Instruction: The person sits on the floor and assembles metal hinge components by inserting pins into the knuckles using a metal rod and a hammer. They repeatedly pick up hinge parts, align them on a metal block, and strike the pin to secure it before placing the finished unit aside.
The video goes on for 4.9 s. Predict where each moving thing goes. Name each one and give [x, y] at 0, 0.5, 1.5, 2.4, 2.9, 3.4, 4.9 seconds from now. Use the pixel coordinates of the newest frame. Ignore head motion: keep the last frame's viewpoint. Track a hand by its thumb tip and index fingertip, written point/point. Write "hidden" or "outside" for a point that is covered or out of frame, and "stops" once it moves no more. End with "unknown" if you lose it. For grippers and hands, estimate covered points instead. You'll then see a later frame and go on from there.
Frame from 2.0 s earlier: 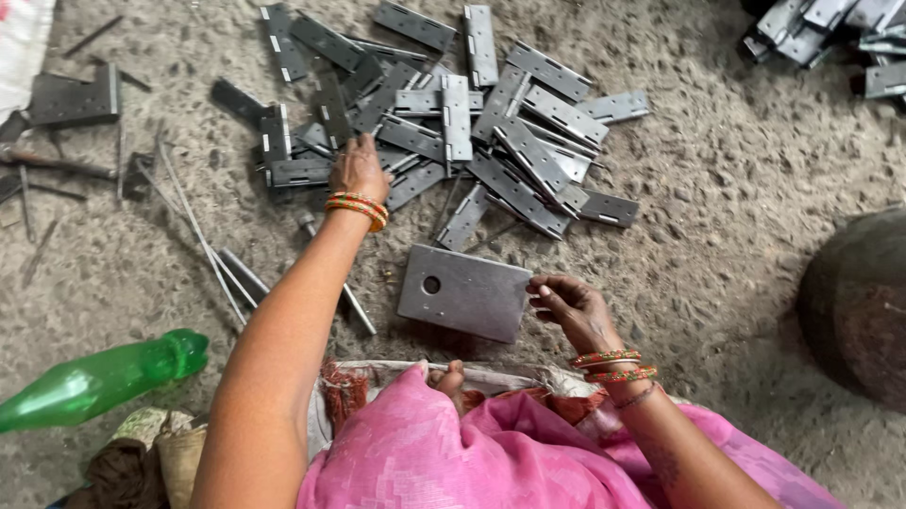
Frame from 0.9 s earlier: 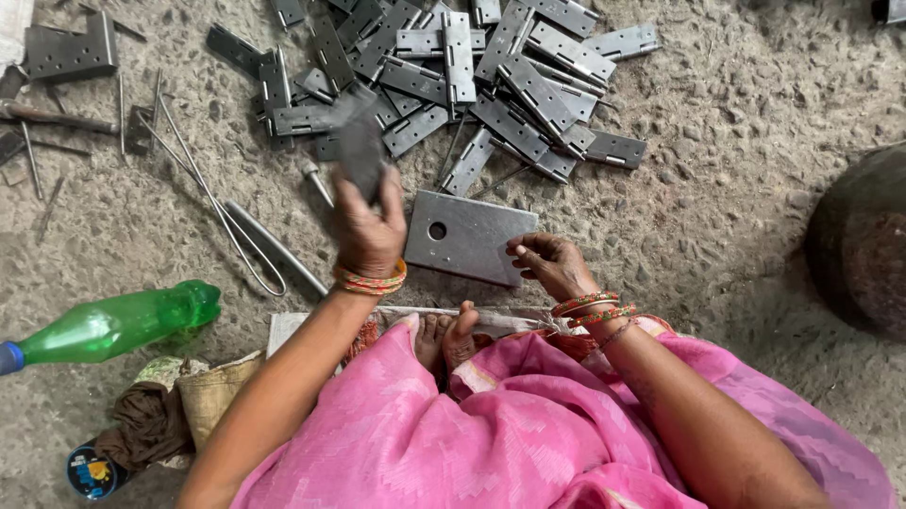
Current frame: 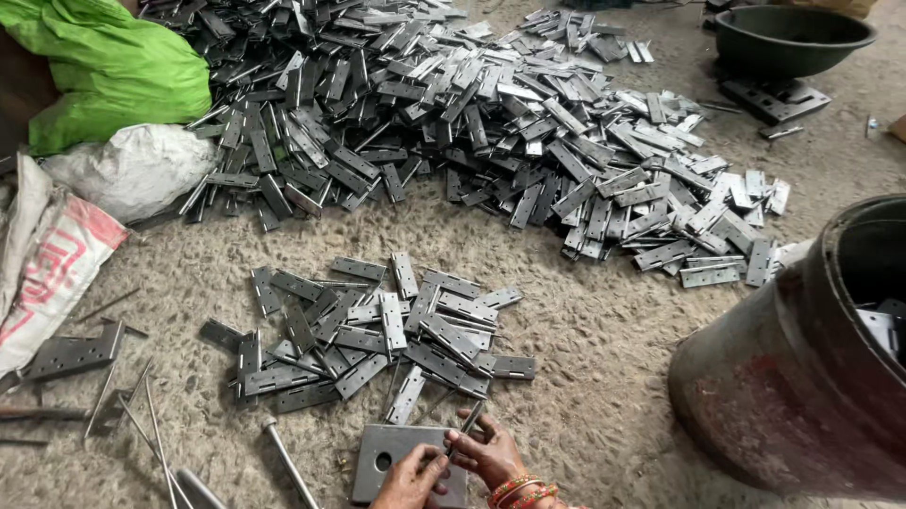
steel butt hinge: [463, 428] [447, 438] [442, 453] [452, 449] [456, 427] [446, 435] [405, 427]
long steel bolt used as a hammer: [292, 465] [292, 465] [292, 465] [292, 465] [292, 465] [268, 466] hidden
left hand: [442, 457]/[441, 458] [426, 458]/[425, 450] [409, 484]/[417, 451] [429, 457]/[423, 431] [316, 483]/[294, 490] [276, 485]/[281, 493] unknown
right hand: [455, 434]/[460, 415] [447, 443]/[447, 417] [458, 452]/[455, 442] [468, 455]/[459, 442] [470, 438]/[459, 415] [453, 442]/[438, 422] [424, 446]/[405, 415]

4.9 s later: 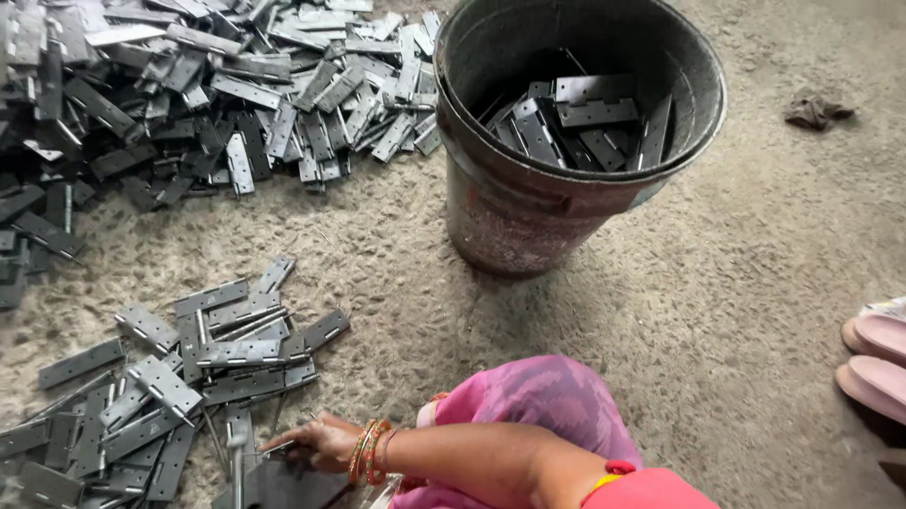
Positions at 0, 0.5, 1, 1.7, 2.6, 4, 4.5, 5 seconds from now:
steel butt hinge: [276, 457] [361, 176] hidden hidden hidden hidden hidden hidden
steel butt hinge: [241, 428] [241, 428] [241, 428] [241, 428] [223, 440] [299, 428] [296, 445] [295, 432]
right hand: [309, 454]/[267, 448] [405, 209]/[393, 194] [344, 248]/[329, 224] [343, 362]/[335, 350] [340, 379]/[332, 368] [321, 423]/[319, 414] [339, 424]/[341, 415] [332, 414]/[327, 407]

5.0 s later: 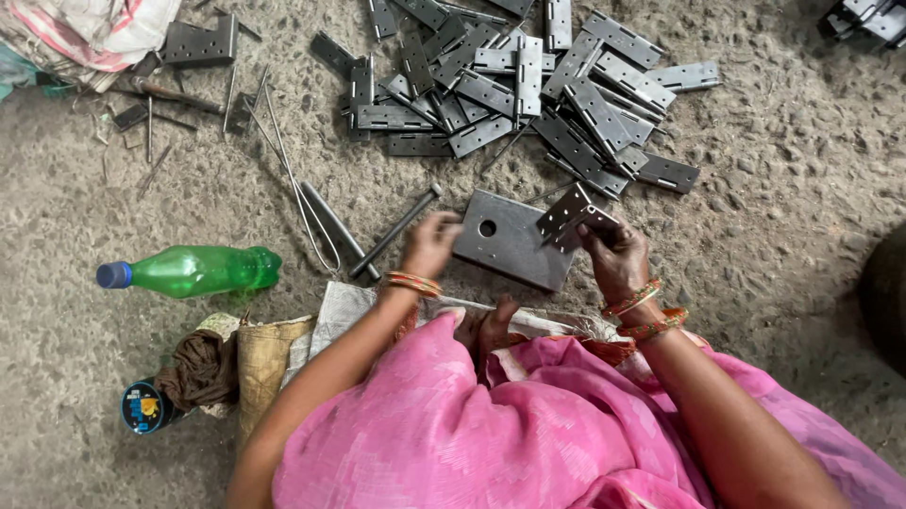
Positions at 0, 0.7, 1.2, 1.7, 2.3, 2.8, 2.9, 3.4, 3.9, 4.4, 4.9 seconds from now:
long steel bolt used as a hammer: [395, 232] [402, 162] [528, 211] [200, 181] [467, 88] [495, 204] [457, 199] [391, 212] [400, 211] hidden hidden
left hand: [463, 222]/[458, 211] [384, 195]/[384, 196] [477, 244]/[481, 220] [313, 224]/[322, 182] [430, 181]/[436, 153] [458, 240]/[458, 224] [432, 229]/[430, 219] [382, 243]/[372, 241] [395, 242]/[378, 226] [455, 164]/[461, 128] [433, 165]/[440, 155]
right hand: [576, 229]/[578, 220] [546, 226]/[540, 202] [543, 226]/[539, 205] [551, 228]/[544, 203] [556, 229]/[546, 205] [549, 231]/[541, 214] [559, 225]/[553, 215] outside outside [587, 224]/[583, 207] [586, 224]/[579, 209]

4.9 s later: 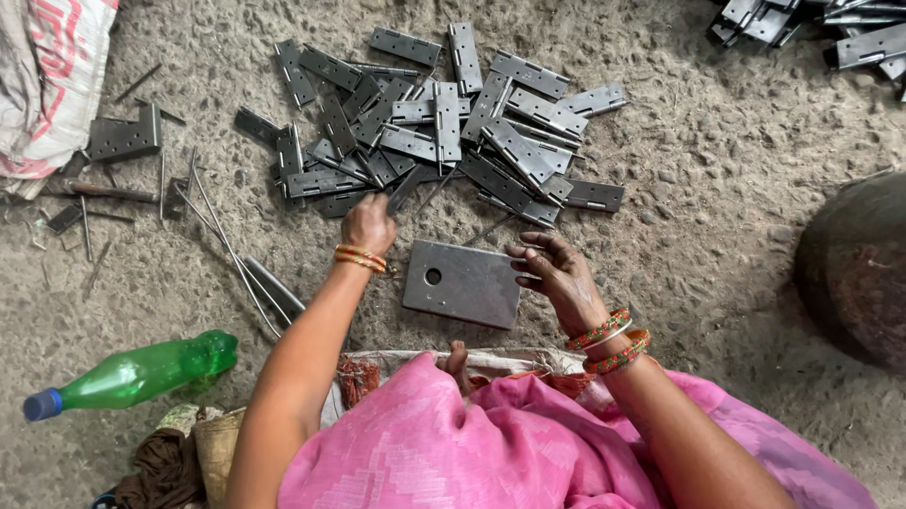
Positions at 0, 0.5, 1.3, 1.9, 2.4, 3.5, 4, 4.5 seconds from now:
steel butt hinge: [406, 188] [351, 168] [507, 272] [506, 265] [503, 270] hidden [509, 225] [471, 270]
long steel bolt used as a hammer: hidden hidden [352, 289] [352, 289] [352, 289] [360, 251] [397, 250] [438, 249]
left hand: [380, 213]/[385, 202] [357, 205]/[363, 194] [493, 292]/[486, 278] [483, 285]/[480, 269] [484, 280]/[478, 258] [402, 253]/[398, 261] [432, 178]/[402, 155] [428, 271]/[421, 278]
right hand: [529, 254]/[522, 239] [516, 263]/[508, 250] [507, 255]/[510, 252] [506, 260]/[511, 247] [516, 254]/[512, 250] unknown

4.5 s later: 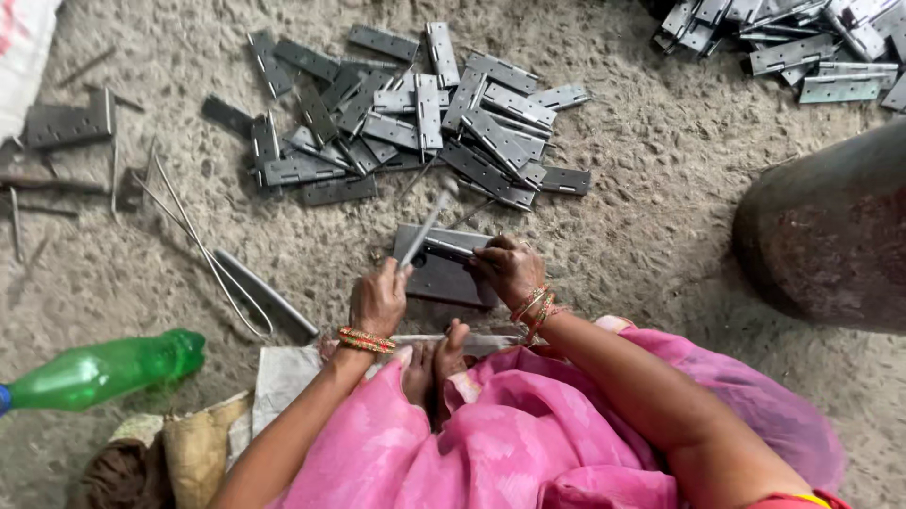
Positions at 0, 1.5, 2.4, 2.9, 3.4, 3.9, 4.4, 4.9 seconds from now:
steel butt hinge: [456, 252] [495, 250] [492, 255] [477, 234] [464, 242] [467, 244] [470, 248] [473, 248]
long steel bolt used as a hammer: [423, 233] [450, 267] [426, 280] [394, 255] [333, 234] [112, 90] [458, 239] [477, 237]
left hand: [409, 260]/[401, 267] [422, 295]/[418, 283] [400, 312]/[393, 306] [373, 276]/[365, 281] [377, 274]/[380, 275] [223, 219]/[230, 191] [418, 274]/[415, 256] [433, 273]/[430, 248]
right hand: [471, 259]/[479, 253] [498, 269]/[528, 260] [489, 275]/[500, 248] [470, 234]/[482, 223] [456, 253]/[460, 245] [459, 252]/[460, 238] [473, 265]/[462, 240] [468, 259]/[464, 244]

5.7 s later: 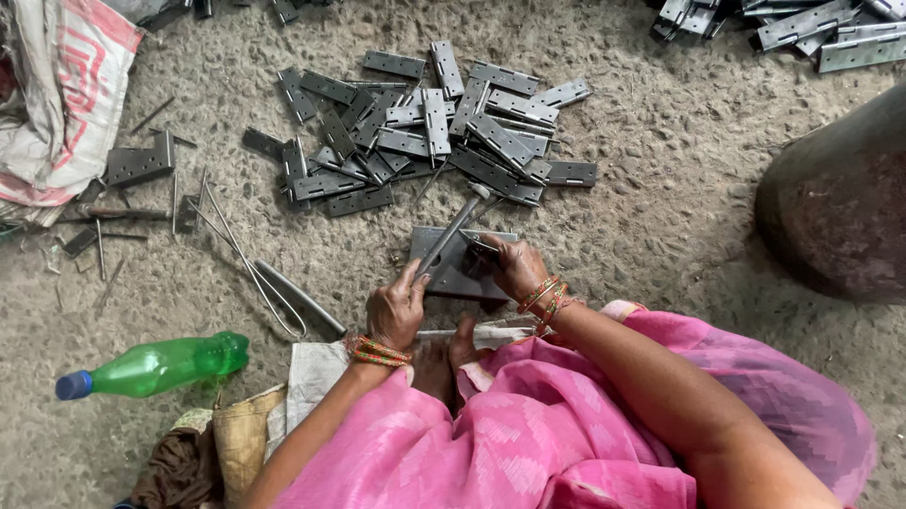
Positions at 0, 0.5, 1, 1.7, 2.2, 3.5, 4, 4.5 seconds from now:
steel butt hinge: [483, 247] [548, 155] hidden hidden hidden hidden hidden hidden
dark steel butt hinge: [335, 134] [335, 134] [335, 134] [335, 134] [331, 123] [500, 244] [487, 235] [481, 238]
long steel bolt used as a hammer: [447, 235] [376, 264] [388, 268] [384, 279] [384, 279] [384, 279] [391, 269] [386, 270]
left hand: [426, 277]/[422, 259] [364, 300]/[358, 295] [375, 303]/[367, 296] [365, 189]/[351, 187] [367, 149]/[336, 144] [503, 248]/[501, 248] [387, 298]/[377, 293] [378, 302]/[366, 288]
right hand: [488, 261]/[480, 238] [563, 153]/[561, 155] unknown

